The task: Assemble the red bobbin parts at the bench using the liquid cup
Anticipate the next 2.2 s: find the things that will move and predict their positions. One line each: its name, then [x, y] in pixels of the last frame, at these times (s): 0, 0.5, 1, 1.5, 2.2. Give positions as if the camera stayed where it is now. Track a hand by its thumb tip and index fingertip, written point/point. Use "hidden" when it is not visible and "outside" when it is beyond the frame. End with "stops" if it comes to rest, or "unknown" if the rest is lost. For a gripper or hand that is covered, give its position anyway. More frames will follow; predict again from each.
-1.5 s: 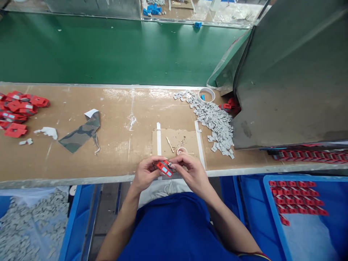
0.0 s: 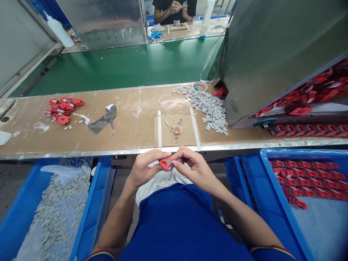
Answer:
red plastic housing with grey panels: [166, 164] [164, 154] [162, 128] [166, 117] [172, 121]
small grey plastic insert: [172, 165] [169, 153] hidden hidden hidden
left hand: [168, 167]/[171, 156] [163, 154]/[169, 146] [162, 138]/[161, 129] [164, 122]/[165, 116] [170, 129]/[173, 114]
right hand: [172, 161]/[170, 164] [168, 154]/[168, 151] [164, 131]/[161, 122] [168, 120]/[164, 109] [177, 122]/[174, 120]

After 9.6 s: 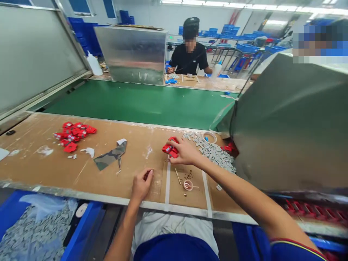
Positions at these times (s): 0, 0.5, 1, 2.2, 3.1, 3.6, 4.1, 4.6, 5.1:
bunch of red plastic housings: [172, 148] [164, 145] stops
red plastic housing with grey panels: hidden hidden [179, 171] [177, 190] [178, 190] [177, 188] [174, 187] stops
thin applicator stick: [194, 187] [194, 187] hidden [195, 184] [187, 187] [196, 185] stops
left hand: [152, 172]/[155, 172] [153, 171]/[157, 172] [179, 175]/[183, 164] [181, 192]/[179, 185] [180, 192]/[182, 185] [179, 191]/[180, 184] [176, 190]/[176, 184] stops
right hand: [172, 160]/[168, 146] [164, 139]/[162, 136] [185, 175]/[176, 161] [201, 182]/[201, 185] [188, 187]/[188, 189] [198, 185]/[197, 186] [210, 175]/[207, 172] [217, 177]/[213, 176] [219, 179]/[214, 178]

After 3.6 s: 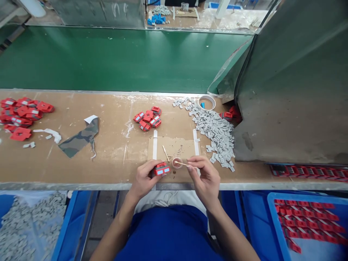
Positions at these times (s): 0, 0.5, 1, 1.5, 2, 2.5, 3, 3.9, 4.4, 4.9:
red plastic housing with grey panels: [162, 169] [159, 168] [158, 168] [158, 169] [159, 171] [158, 183] [159, 184] [161, 189] [161, 192] [160, 193]
small grey plastic insert: hidden hidden [209, 149] [208, 149] [196, 153] [165, 183] [163, 182] [166, 188] [166, 192] [165, 192]
left hand: [165, 172]/[165, 165] [162, 171]/[162, 164] [161, 172]/[161, 163] [161, 172]/[161, 164] [161, 175]/[159, 163] [160, 186]/[161, 173] [160, 186]/[163, 175] [162, 191]/[166, 180] [162, 195]/[167, 186] [161, 198]/[167, 189]
right hand: [186, 165]/[185, 167] [202, 151]/[198, 147] [210, 149]/[206, 149] [213, 153]/[207, 152] [198, 157]/[194, 156] [167, 185]/[165, 186] [164, 180]/[166, 188] [165, 188]/[166, 192] [165, 193]/[169, 198] [168, 196]/[170, 200]

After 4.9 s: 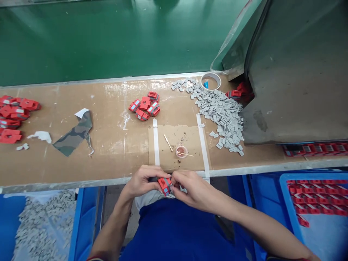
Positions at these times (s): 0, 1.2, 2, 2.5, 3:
red plastic housing with grey panels: [165, 186] [185, 180] [189, 175] [184, 181] [185, 184]
left hand: [166, 191]/[172, 181] [178, 187]/[179, 184] [187, 184]/[189, 172] [184, 186]/[191, 175] [181, 187]/[189, 175]
right hand: [173, 187]/[176, 192] [189, 187]/[186, 172] [194, 181]/[192, 170] [192, 183]/[189, 184] [191, 189]/[191, 191]

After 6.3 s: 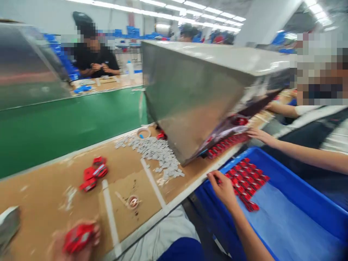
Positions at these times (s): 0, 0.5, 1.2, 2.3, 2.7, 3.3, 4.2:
red plastic housing with grey panels: [79, 238] [108, 214] [119, 227] [122, 225] [119, 224] [119, 225] [117, 228]
thin applicator stick: [137, 201] [137, 201] [136, 199] [124, 218] [135, 206] [138, 204] [138, 204]
left hand: [69, 225]/[94, 234] [112, 215]/[114, 200] [125, 225]/[123, 216] [125, 224]/[124, 220] [124, 224]/[123, 217] [122, 226]/[119, 211] [121, 229]/[118, 211]
right hand: [208, 175]/[208, 180] [155, 202]/[154, 195] [138, 198]/[139, 201] [125, 216]/[129, 221] [134, 207]/[133, 208] [156, 171]/[156, 174] [162, 178]/[160, 180]

